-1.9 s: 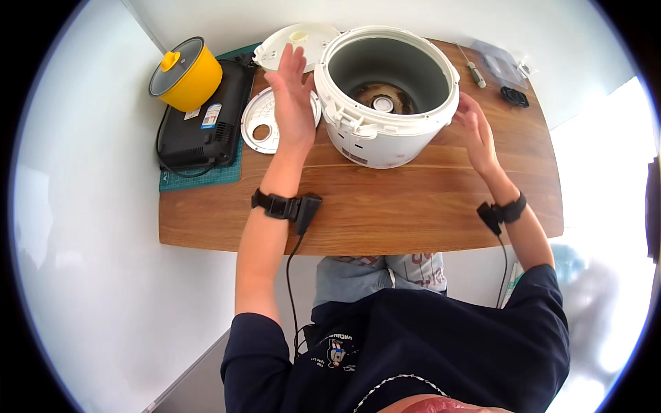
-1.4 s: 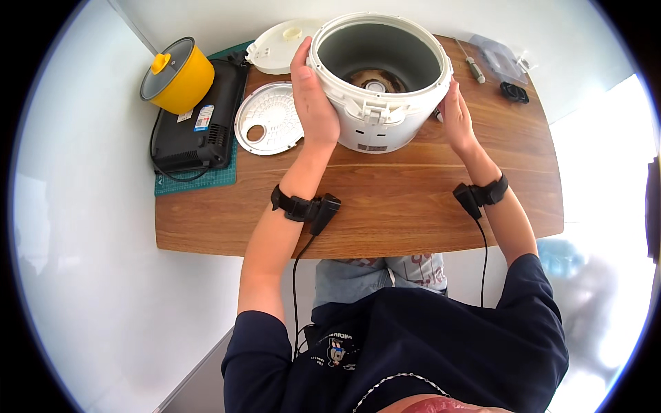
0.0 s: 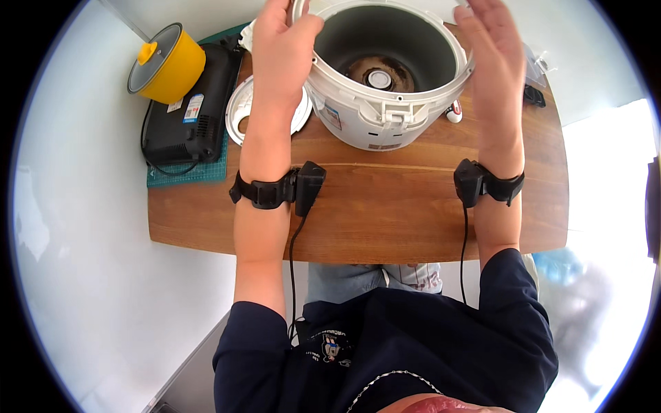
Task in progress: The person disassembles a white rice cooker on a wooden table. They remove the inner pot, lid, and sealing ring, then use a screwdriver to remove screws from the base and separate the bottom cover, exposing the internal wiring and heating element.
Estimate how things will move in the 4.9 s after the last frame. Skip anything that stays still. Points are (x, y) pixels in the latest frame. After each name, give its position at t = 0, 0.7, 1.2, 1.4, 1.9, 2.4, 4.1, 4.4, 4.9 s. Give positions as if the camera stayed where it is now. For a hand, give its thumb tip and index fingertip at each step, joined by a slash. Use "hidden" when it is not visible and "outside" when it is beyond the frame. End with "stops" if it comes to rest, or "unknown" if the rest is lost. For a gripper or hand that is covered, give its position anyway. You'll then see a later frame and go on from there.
white plastic lid ring: (382, 47) (396, 18) (398, 19) (393, 16) (392, 11) (386, 11) (377, 46) stops
left hand: (318, 15)/outside (284, 66)/outside (387, 128)/(381, 101) (392, 126)/(387, 101) (392, 128)/(386, 112) (392, 129)/(378, 84) (383, 123)/(389, 110) (379, 130)/(386, 126) (370, 130)/(395, 158)
right hand: (467, 7)/outside (543, 27)/outside (602, 106)/(546, 30) (596, 74)/(522, 19) (565, 30)/outside (529, 7)/outside (446, 28)/(442, 10) stops

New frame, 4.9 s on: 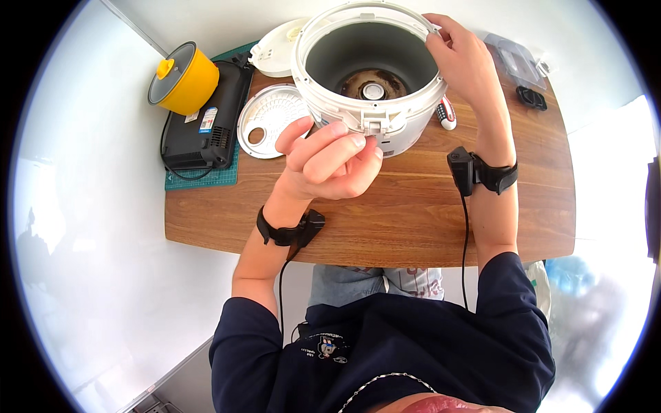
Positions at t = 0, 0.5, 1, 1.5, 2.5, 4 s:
left hand: (359, 137)/(378, 161) (362, 136)/(378, 163) (320, 218)/(343, 255) (289, 159)/(310, 195) (293, 153)/(320, 182) (273, 167)/(309, 192)

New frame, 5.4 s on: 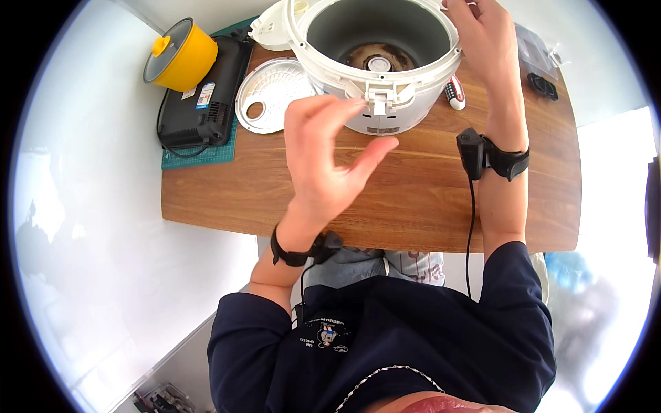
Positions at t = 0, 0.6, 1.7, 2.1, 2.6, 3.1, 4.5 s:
white plastic lid ring: (373, 26) (374, 9) outside (382, 4) (390, 28) (372, 218) (357, 221)
left hand: (388, 137)/(366, 114) (375, 118)/(339, 98) (375, 116)/(370, 95) (376, 117)/(377, 96) (378, 112)/(379, 92) (372, 111)/(386, 93) (368, 96)/(385, 83)
right hand: outside outside (550, 17)/(527, 47) (580, 55)/(543, 84) (586, 111)/(533, 138) (492, 261)/(471, 281) (467, 284)/(443, 304)

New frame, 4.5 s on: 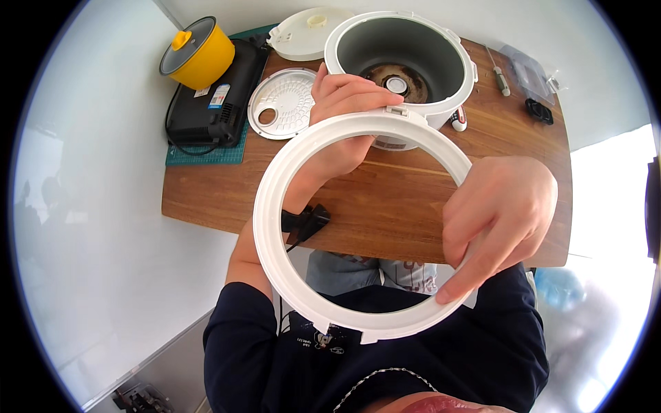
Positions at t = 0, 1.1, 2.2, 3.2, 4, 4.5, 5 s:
white plastic lid ring: (370, 225) (391, 210) (400, 213) outside (310, 28) stops
round metal inner lid plate: (286, 103) (286, 103) (286, 103) (286, 103) (286, 103) (285, 101) (264, 66)
left hand: (383, 114)/(401, 104) (391, 116)/(406, 102) (391, 142)/(396, 127) (263, 29)/(250, 26) (275, 45)/(279, 40) (308, 132)/(301, 127) (271, 95)/(265, 97)
right hand: (466, 284)/(447, 299) (431, 141)/(427, 117) (450, 145)/(441, 115) (478, 89)/(464, 81) (480, 82)/(473, 70) (470, 84)/(463, 73) (470, 85)/(464, 74)

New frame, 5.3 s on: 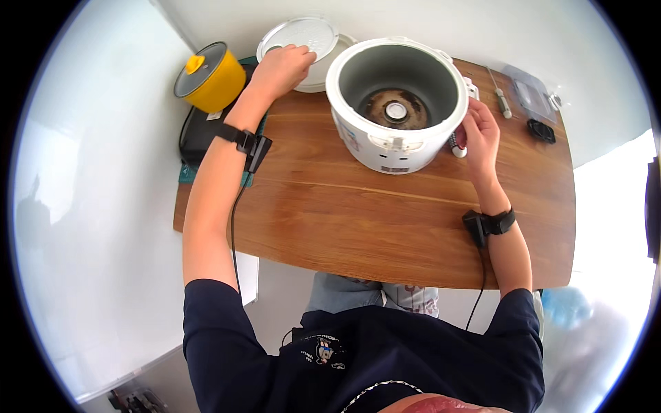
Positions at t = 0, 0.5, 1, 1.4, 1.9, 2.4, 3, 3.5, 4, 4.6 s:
white rice cooker body: (397, 103) (397, 103) (397, 103) (396, 103) (396, 104) (397, 100) (395, 101) (414, 126) (382, 111) (362, 106)
round metal inner lid plate: (297, 44) (314, 54) (332, 52) stops
stars-and-stripes handled screwdriver: (456, 141) (456, 141) hidden hidden hidden (463, 124) (461, 121) (469, 117) (470, 117) (466, 111)
left hand: (305, 64)/(305, 63) (312, 70)/(306, 67) (335, 49)/(341, 40) (414, 171)/(408, 129) (403, 167)/(406, 126) (436, 167)/(426, 112) (430, 154)/(410, 137) (372, 93)/(359, 112) (305, 81)/(329, 94) (286, 87)/(315, 90)
right hand: (463, 111)/(458, 101) (459, 113)/(455, 104) (458, 114)/(452, 107) (455, 114)/(450, 106) (459, 116)/(456, 105) (458, 128)/(457, 110) (454, 130)/(461, 108) (456, 122)/(466, 105) (459, 123)/(466, 107) (464, 122)/(466, 110)

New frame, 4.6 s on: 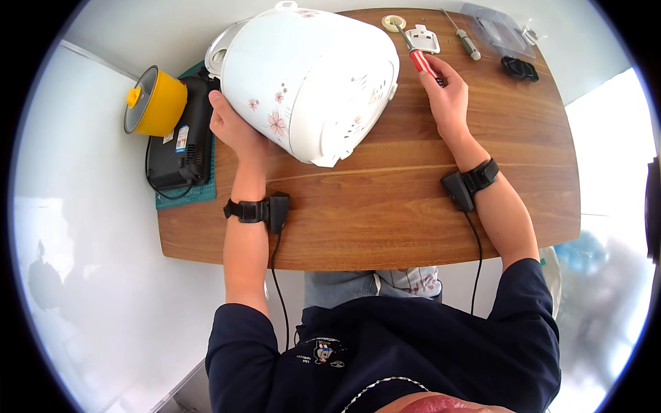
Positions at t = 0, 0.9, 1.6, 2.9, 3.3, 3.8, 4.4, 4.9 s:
white rice cooker body: (308, 85) (304, 76) (302, 67) (290, 93) (292, 98) (287, 97) (285, 97) (298, 94)
stars-and-stripes handled screwdriver: (419, 60) (430, 55) (439, 86) (436, 105) (438, 101) (423, 101) (421, 102) (428, 104)
left hand: (213, 94)/(245, 86) (223, 108)/(249, 94) (231, 105)/(247, 92) (208, 107)/(236, 77) (207, 109)/(233, 75) (204, 111)/(232, 76) (204, 109)/(235, 76) (209, 107)/(237, 78)
right hand: (424, 73)/(425, 59) (446, 61)/(433, 50) (471, 90)/(459, 80) (464, 98)/(459, 95) (463, 97)/(460, 95) (438, 113)/(437, 96) (435, 118)/(432, 97) (469, 61)/(474, 50)

